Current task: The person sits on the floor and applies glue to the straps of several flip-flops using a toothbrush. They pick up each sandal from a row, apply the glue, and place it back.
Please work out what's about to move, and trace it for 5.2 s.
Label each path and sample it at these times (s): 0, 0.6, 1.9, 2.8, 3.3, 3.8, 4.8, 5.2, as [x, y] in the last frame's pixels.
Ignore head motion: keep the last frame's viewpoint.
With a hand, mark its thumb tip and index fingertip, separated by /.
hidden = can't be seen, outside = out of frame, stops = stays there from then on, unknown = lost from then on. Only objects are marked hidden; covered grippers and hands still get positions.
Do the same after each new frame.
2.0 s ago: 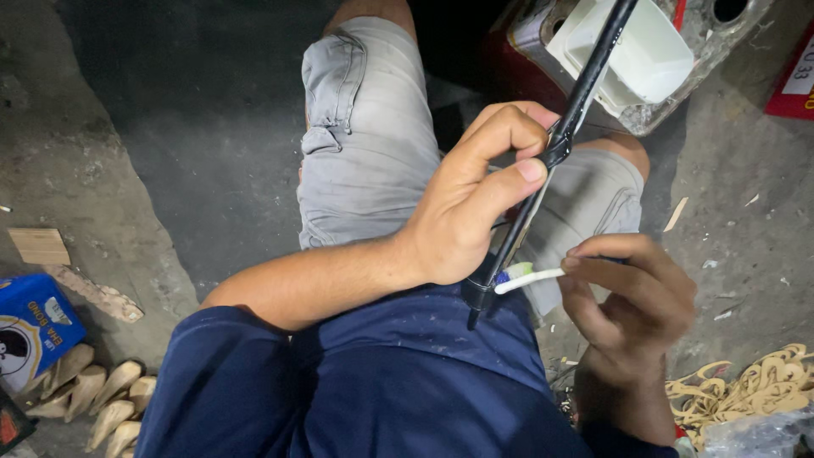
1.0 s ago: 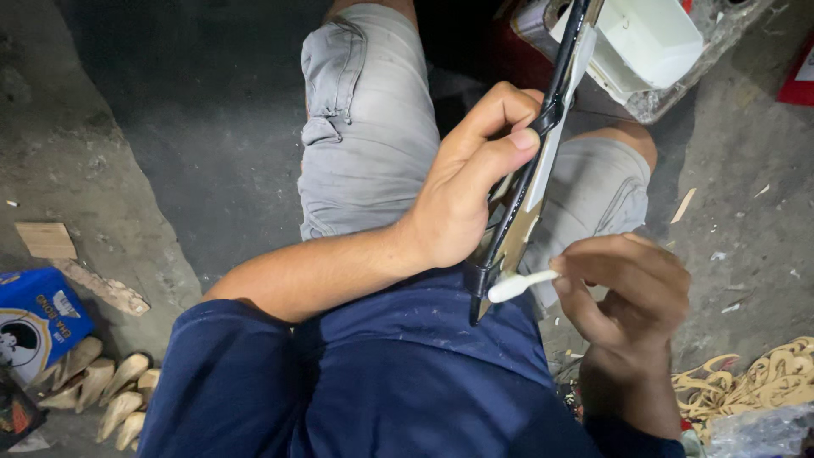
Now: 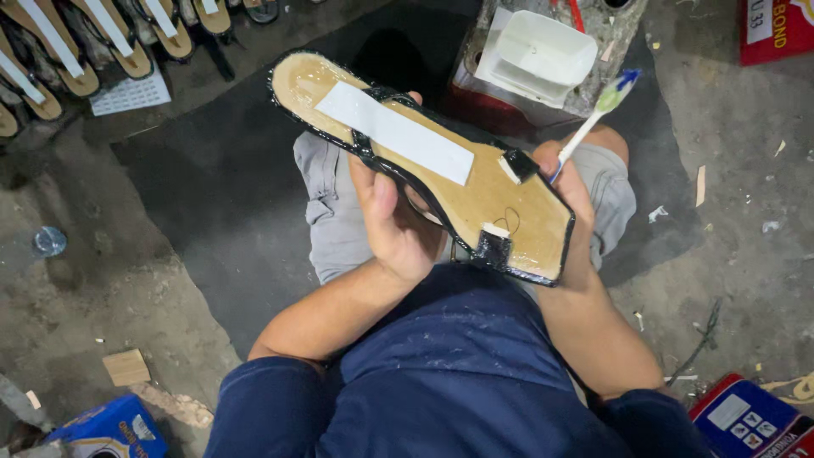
white and blue toothbrush: [586, 127] [516, 246] [642, 121] outside outside outside [610, 227] [640, 223]
black strappy sandal with tan underside: [426, 165] [487, 165] [473, 146] [564, 138] [623, 161] [610, 161] outside outside
left hand: [380, 175]/[377, 111] [446, 169]/[463, 179] [453, 199]/[453, 149] [471, 192]/[461, 79] [469, 198]/[414, 103] [492, 186]/[482, 100] outside outside
right hand: [549, 187]/[539, 180] [520, 243]/[523, 239] [615, 157]/[584, 119] [730, 100]/[740, 107] outside/[803, 145] [791, 150]/[805, 151] [578, 211]/[570, 206] [576, 210]/[548, 202]

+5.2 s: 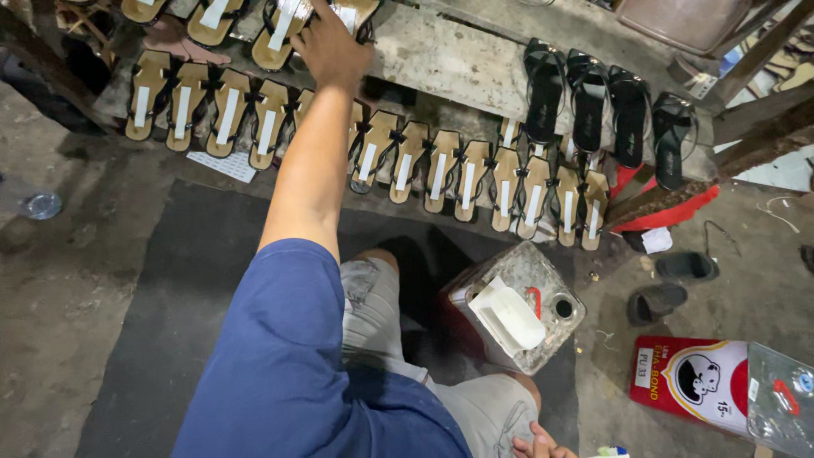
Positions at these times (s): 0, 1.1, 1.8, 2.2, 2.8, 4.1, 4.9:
white and blue toothbrush: [600, 454] outside [635, 422] [629, 437] [616, 417] [601, 392] [559, 417]
black strappy sandal with tan underside: [354, 15] [410, 67] stops
black strappy sandal with tan underside: [543, 90] [543, 90] [543, 90] [543, 90] [543, 90] [588, 331] [526, 362]
left hand: [368, 50]/[314, 0] outside [471, 272]/[465, 263] [474, 286]/[459, 287] [531, 224]/[517, 216] [532, 372]/[531, 379] [522, 354]/[519, 313]
right hand: [553, 423]/[534, 406] outside [628, 410]/[636, 425] [592, 387]/[601, 406] [605, 401]/[606, 416] [549, 399]/[570, 396] [521, 447]/[545, 427]

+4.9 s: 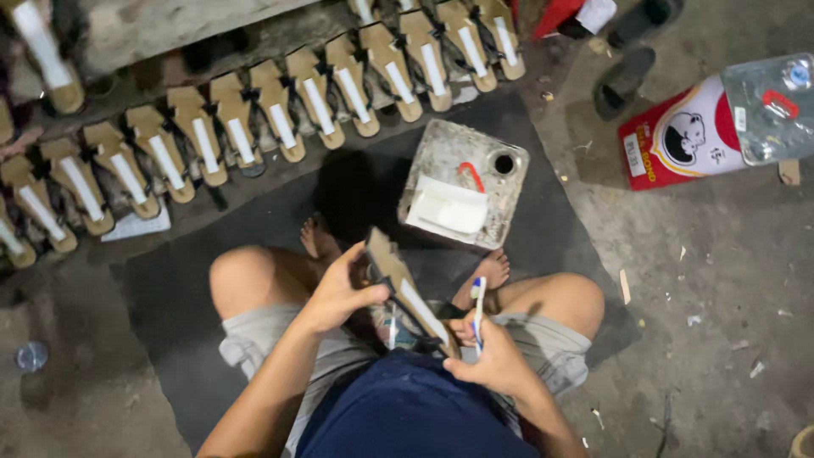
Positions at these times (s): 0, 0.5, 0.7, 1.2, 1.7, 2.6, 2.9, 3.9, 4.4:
white and blue toothbrush: [478, 318] [534, 320] [512, 320] [511, 312] [516, 232] [488, 276] [465, 290] [471, 296] [477, 301]
black strappy sandal with tan underside: [407, 293] [365, 232] [356, 234] [376, 264] [409, 270] [396, 236] [389, 241] [395, 248] [396, 256]
left hand: [388, 292]/[387, 244] [373, 265]/[337, 202] [365, 264]/[357, 208] [361, 293]/[380, 243] [414, 308]/[390, 239] [434, 296]/[404, 265] [441, 308]/[417, 285] [441, 313]/[421, 296] [449, 324]/[424, 278]
right hand: [448, 365]/[467, 334] [518, 320]/[518, 318] [515, 330]/[507, 320] [521, 326]/[516, 319] [517, 238]/[515, 226] [493, 286]/[493, 269] [472, 300]/[471, 285] [477, 305]/[478, 291] [481, 306]/[483, 294]

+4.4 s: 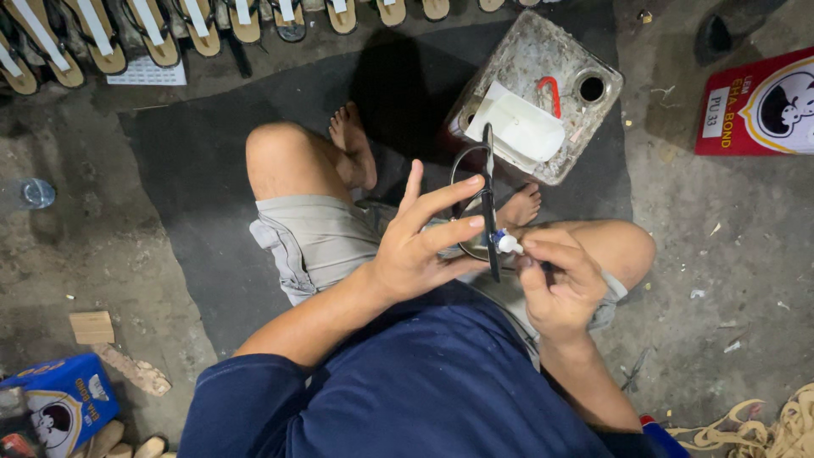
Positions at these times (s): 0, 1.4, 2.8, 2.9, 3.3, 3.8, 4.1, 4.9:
white and blue toothbrush: [523, 251] [545, 261] [563, 127] [558, 119] [548, 179] [501, 205] [513, 211] [512, 229]
black strappy sandal with tan underside: [490, 204] [509, 261] [432, 244] [434, 239] [448, 218] [464, 237] [466, 250] [469, 244]
left hand: [487, 269]/[480, 220] [493, 321]/[500, 191] [403, 180]/[439, 182] [403, 177]/[429, 164] [416, 169]/[434, 124] [432, 191]/[449, 134] [441, 210]/[458, 150] [439, 201]/[451, 141]
right hand: [525, 256]/[533, 244] [545, 261]/[553, 255] [542, 126]/[544, 121] [540, 118]/[542, 114] [553, 187]/[551, 175] [506, 211]/[507, 198] [517, 216]/[516, 202] [516, 232]/[520, 221]

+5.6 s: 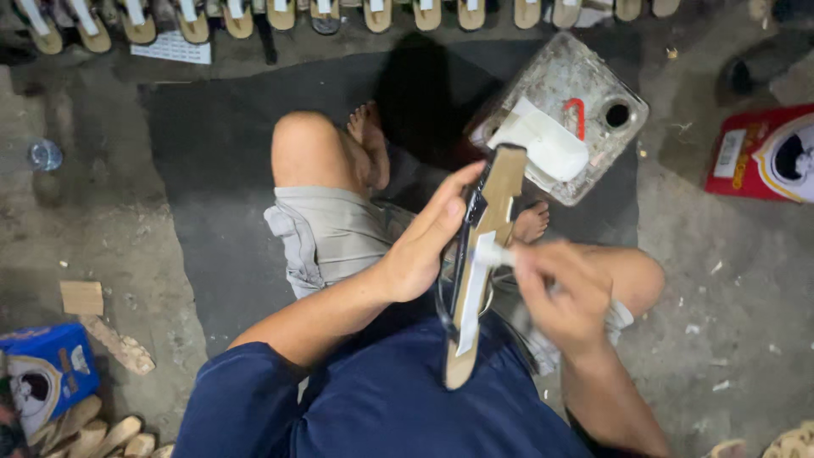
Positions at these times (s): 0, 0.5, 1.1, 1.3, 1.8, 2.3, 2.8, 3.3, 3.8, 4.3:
white and blue toothbrush: [515, 258] [532, 285] [531, 238] [574, 172] [615, 192] [550, 195] [529, 220] [519, 259] [518, 259] [529, 267]
black strappy sandal with tan underside: [481, 265] [467, 188] [462, 136] [425, 156] [444, 166] [498, 204] [504, 184] [504, 164] [496, 156] [492, 153]
left hand: [457, 203]/[489, 169] [423, 137]/[454, 90] [431, 177]/[488, 180] [397, 174]/[443, 190] [409, 170]/[450, 186] [454, 217]/[490, 202] [461, 213]/[496, 166] [456, 209]/[490, 153] [451, 200]/[482, 140] [450, 204]/[474, 148]
right hand: [524, 250]/[527, 243] [508, 290]/[506, 258] [512, 239]/[510, 215] [567, 179]/[569, 169] [582, 184]/[582, 180] [545, 204]/[552, 190] [529, 228]/[537, 220] [521, 260]/[529, 252] [513, 261]/[525, 254] [531, 267]/[537, 261]

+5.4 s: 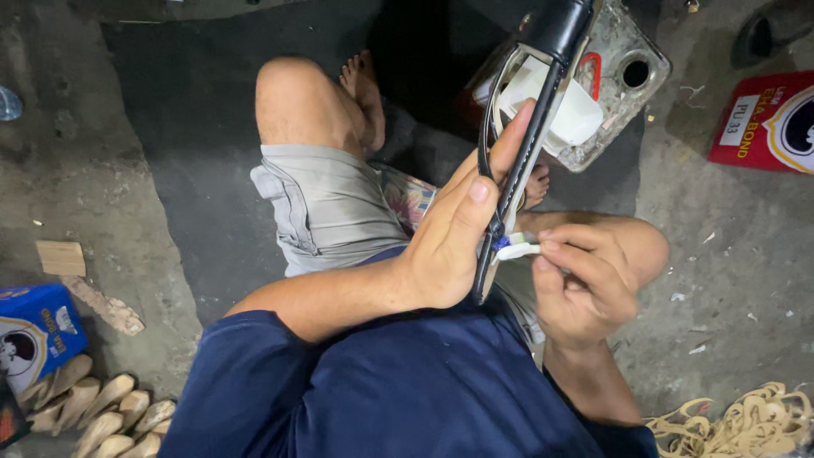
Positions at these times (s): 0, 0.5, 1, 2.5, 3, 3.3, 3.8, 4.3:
white and blue toothbrush: [542, 248] [534, 249] [511, 286] [626, 192] [536, 236] [528, 250] [536, 256] [547, 241]
black strappy sandal with tan underside: [534, 131] [523, 129] [498, 117] [474, 157] [514, 180] [511, 173] [519, 189] [532, 207]
left hand: [478, 189]/[515, 114] [472, 176]/[512, 105] [455, 126]/[490, 90] [468, 179]/[451, 172] [494, 210]/[488, 224] [492, 208]/[488, 215] [498, 219]/[493, 189] [506, 241]/[511, 179]
right hand: [538, 252]/[553, 245] [532, 253]/[546, 244] [502, 232]/[537, 234] [609, 185]/[610, 174] [531, 243]/[535, 228] [526, 252]/[533, 243] [535, 255]/[540, 246] [546, 246]/[554, 236]

